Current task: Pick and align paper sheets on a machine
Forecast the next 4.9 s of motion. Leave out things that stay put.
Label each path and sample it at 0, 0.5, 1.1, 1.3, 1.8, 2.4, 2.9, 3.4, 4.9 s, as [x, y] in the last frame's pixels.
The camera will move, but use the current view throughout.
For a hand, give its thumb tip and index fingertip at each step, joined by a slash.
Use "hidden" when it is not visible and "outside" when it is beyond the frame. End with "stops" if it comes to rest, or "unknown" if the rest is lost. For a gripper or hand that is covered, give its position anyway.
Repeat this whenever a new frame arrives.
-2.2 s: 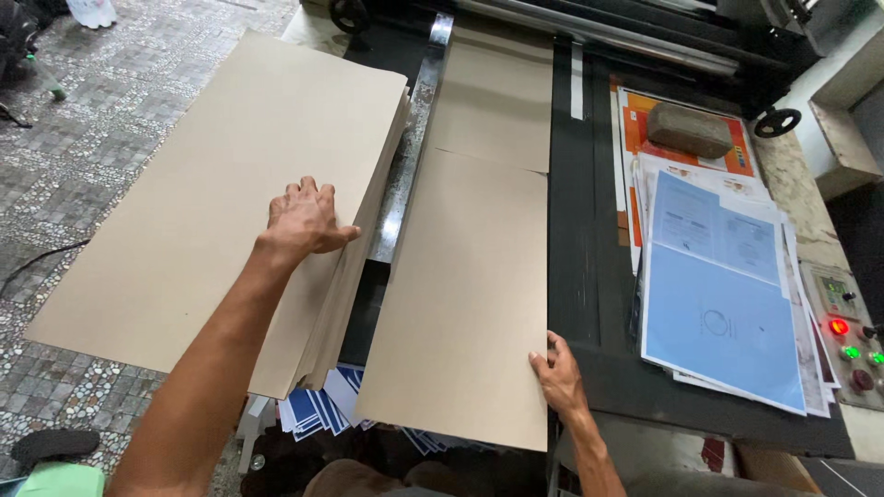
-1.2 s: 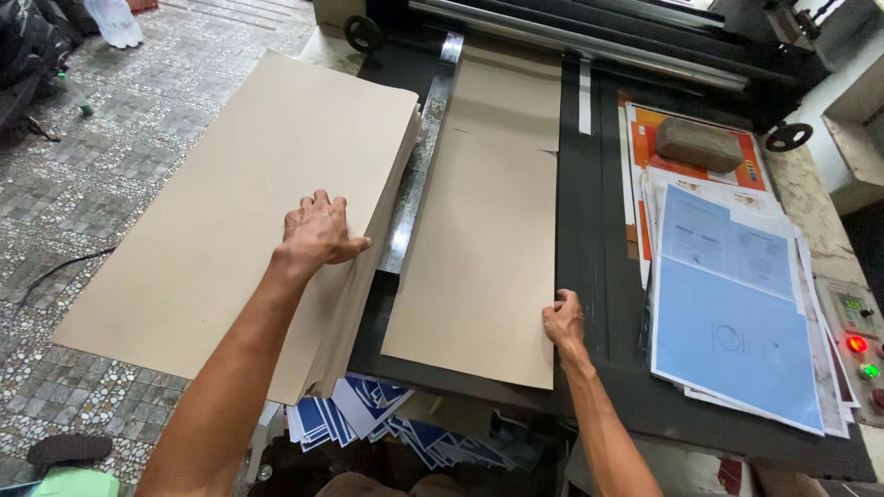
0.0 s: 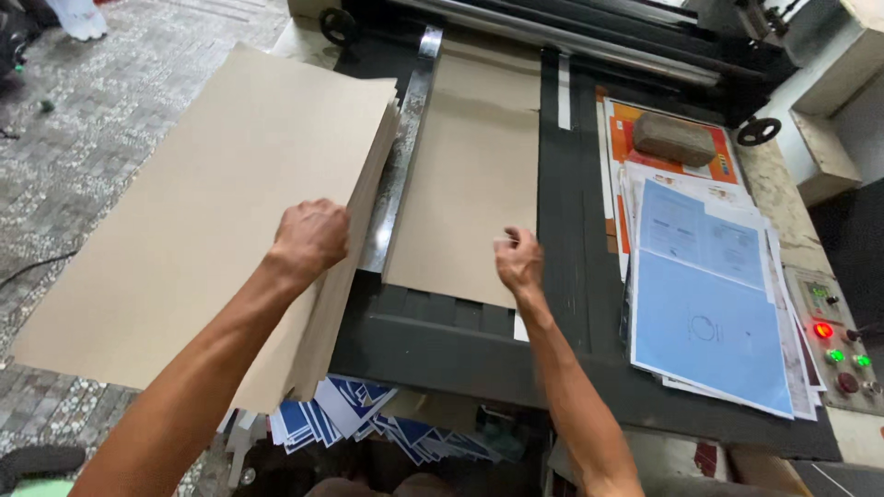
beige paper sheet: [225, 221] [368, 293] [462, 382] [457, 378] [449, 357] [449, 330] [455, 300] [455, 272] [461, 146]
left hand: [337, 242]/[329, 240] [390, 215]/[379, 217] [356, 239]/[318, 207] [355, 236]/[317, 208] [353, 235]/[314, 211] [351, 238]/[314, 211] [349, 239]/[311, 215] [349, 240]/[309, 216] [341, 236]/[312, 220]
right hand: [498, 243]/[507, 231] [470, 314]/[471, 293] [545, 450]/[546, 434] [539, 450]/[539, 437] [528, 439]/[528, 425] [528, 386]/[527, 372] [527, 349]/[536, 336] [528, 317]/[539, 303] [485, 237]/[489, 228]

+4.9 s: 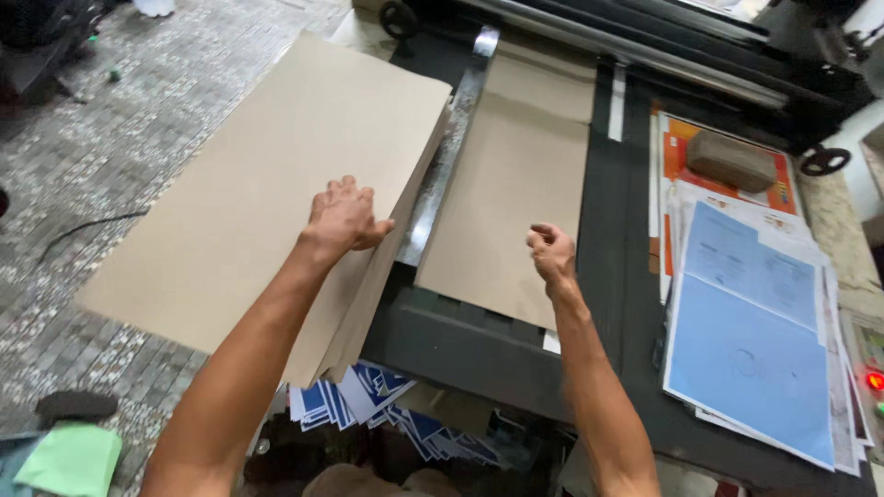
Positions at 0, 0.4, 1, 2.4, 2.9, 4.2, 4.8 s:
beige paper sheet: [276, 200] [328, 250] [506, 349] [487, 338] [493, 312] [566, 161] [566, 161]
beige paper sheet: hidden [285, 196] [285, 196] [285, 196] [285, 196] [362, 212] [518, 253]
left hand: [390, 222]/[363, 203] [420, 239]/[422, 246] [391, 234]/[353, 203] [348, 339]/[313, 279] [330, 356]/[300, 302] [444, 292]/[443, 300] [408, 238]/[389, 226]
right hand: [529, 238]/[533, 230] [397, 311]/[405, 271] [579, 442]/[576, 423] [556, 407]/[551, 393] [557, 372]/[568, 357] [519, 264]/[516, 264] [586, 335]/[587, 316]

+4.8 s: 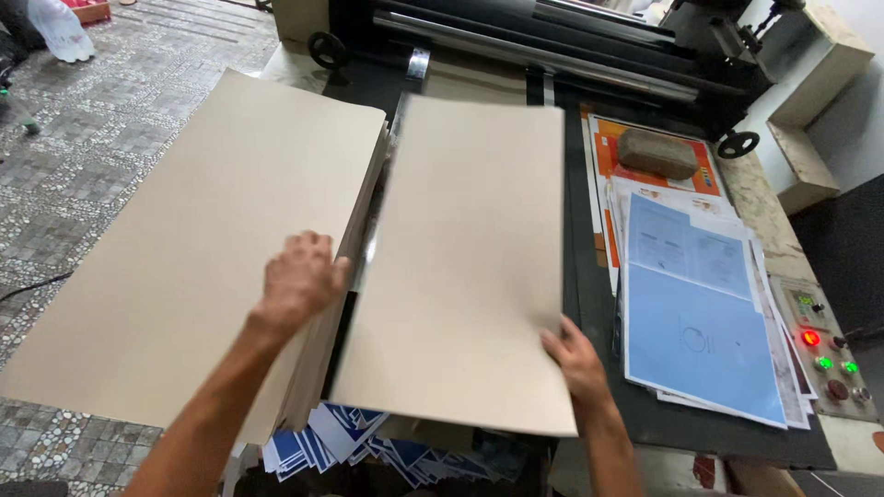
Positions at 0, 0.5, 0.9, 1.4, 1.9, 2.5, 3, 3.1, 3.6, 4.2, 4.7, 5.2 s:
beige paper sheet: [467, 262] [474, 377] [461, 390] [454, 393] [447, 381] [449, 353] [450, 334] [450, 327] [455, 300] [458, 268] [455, 248] [457, 224]
left hand: [353, 262]/[334, 253] [345, 255]/[314, 241] [344, 253]/[314, 241] [342, 251]/[313, 240] [341, 254]/[312, 242] [341, 256]/[313, 246] [342, 256]/[313, 246] [342, 257]/[312, 245] [340, 259]/[308, 242] [339, 257]/[310, 245] [333, 258]/[311, 248] [331, 256]/[313, 251]
right hand: [542, 333]/[541, 314] [557, 481]/[548, 463] outside/[545, 481] outside/[538, 486] outside/[530, 480] [527, 438]/[520, 425] [518, 405]/[529, 385] [516, 398]/[534, 376] [528, 368]/[530, 345] [526, 328]/[528, 316] [520, 298]/[522, 289] [522, 267]/[525, 262]

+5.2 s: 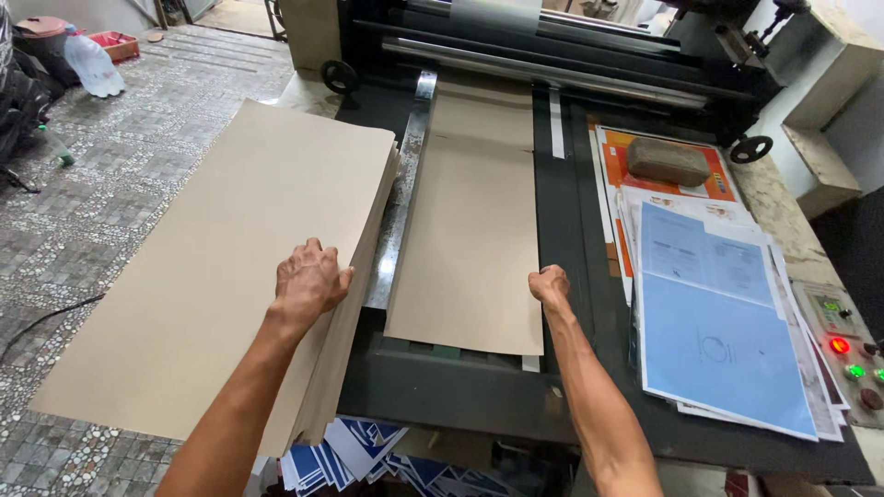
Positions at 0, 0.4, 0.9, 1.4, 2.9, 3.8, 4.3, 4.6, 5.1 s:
beige paper sheet: [470, 237] [471, 225] [498, 126] stops
beige paper sheet: [235, 262] [235, 262] [325, 320] [509, 337] [468, 345] [469, 305] [477, 276] [476, 264] [478, 240]
left hand: [347, 271]/[330, 267] [342, 269]/[332, 273] [423, 292]/[417, 294] [367, 260]/[331, 238] [359, 258]/[332, 241] [355, 264]/[329, 247] stops
right hand: [535, 277]/[538, 273] [525, 263]/[531, 255] [399, 341]/[396, 320] [593, 410]/[599, 399] [536, 389]/[531, 387] [535, 334]/[544, 325] [531, 310]/[537, 301] [534, 291]/[535, 286] [534, 270]/[534, 266]

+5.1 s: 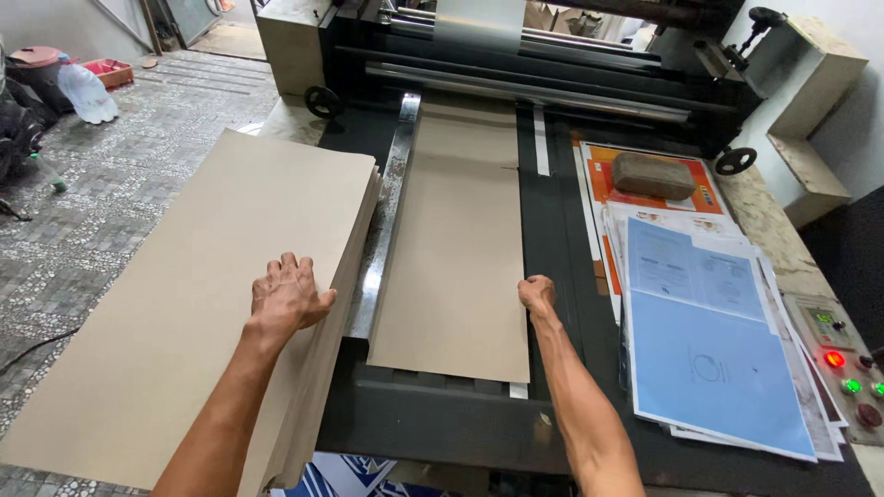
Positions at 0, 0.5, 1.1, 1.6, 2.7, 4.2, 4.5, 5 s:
beige paper sheet: [454, 262] [453, 127] stops
beige paper sheet: [207, 297] [209, 298] [348, 342] [478, 389] [446, 377] [451, 305] [452, 288] [454, 267]
left hand: [331, 292]/[305, 276] [317, 283]/[303, 285] [426, 284]/[406, 281] [346, 287]/[306, 262] [343, 284]/[309, 265] [335, 288]/[304, 272] stops
right hand: [523, 286]/[523, 282] [504, 275]/[506, 266] [446, 359]/[437, 348] [563, 469]/[556, 452] [528, 430]/[521, 418] [524, 337]/[527, 324] [522, 323]/[525, 310] [519, 293]/[524, 287]

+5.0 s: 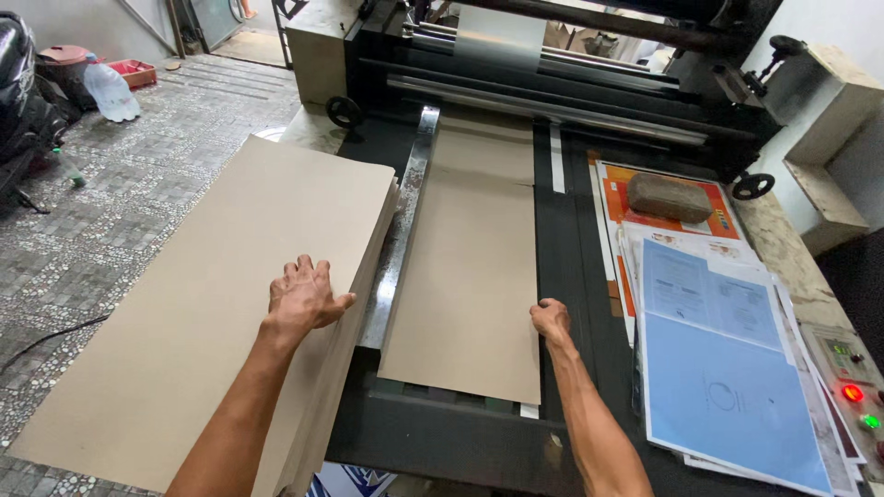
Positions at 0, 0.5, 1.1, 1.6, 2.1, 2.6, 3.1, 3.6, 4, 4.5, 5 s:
beige paper sheet: [470, 279] [469, 260] [488, 184] stops
beige paper sheet: [228, 301] [228, 301] [347, 347] [469, 415] [460, 418] [462, 393] [462, 373] [465, 354] [466, 336] [467, 310] [469, 288]
left hand: [350, 297]/[322, 278] [346, 294]/[321, 284] [443, 316]/[437, 315] [359, 301]/[327, 274] [358, 295]/[325, 275] [357, 296]/[325, 277] [355, 298]/[324, 281] [354, 299]/[323, 283] stops
right hand: [532, 308]/[537, 301] [526, 295]/[534, 286] [447, 386]/[437, 375] outside/[556, 482] outside/[535, 495] [539, 467]/[532, 453] [535, 422]/[536, 413] [533, 387]/[543, 380] [535, 365]/[540, 358] [536, 339]/[538, 332] [534, 315]/[533, 312]

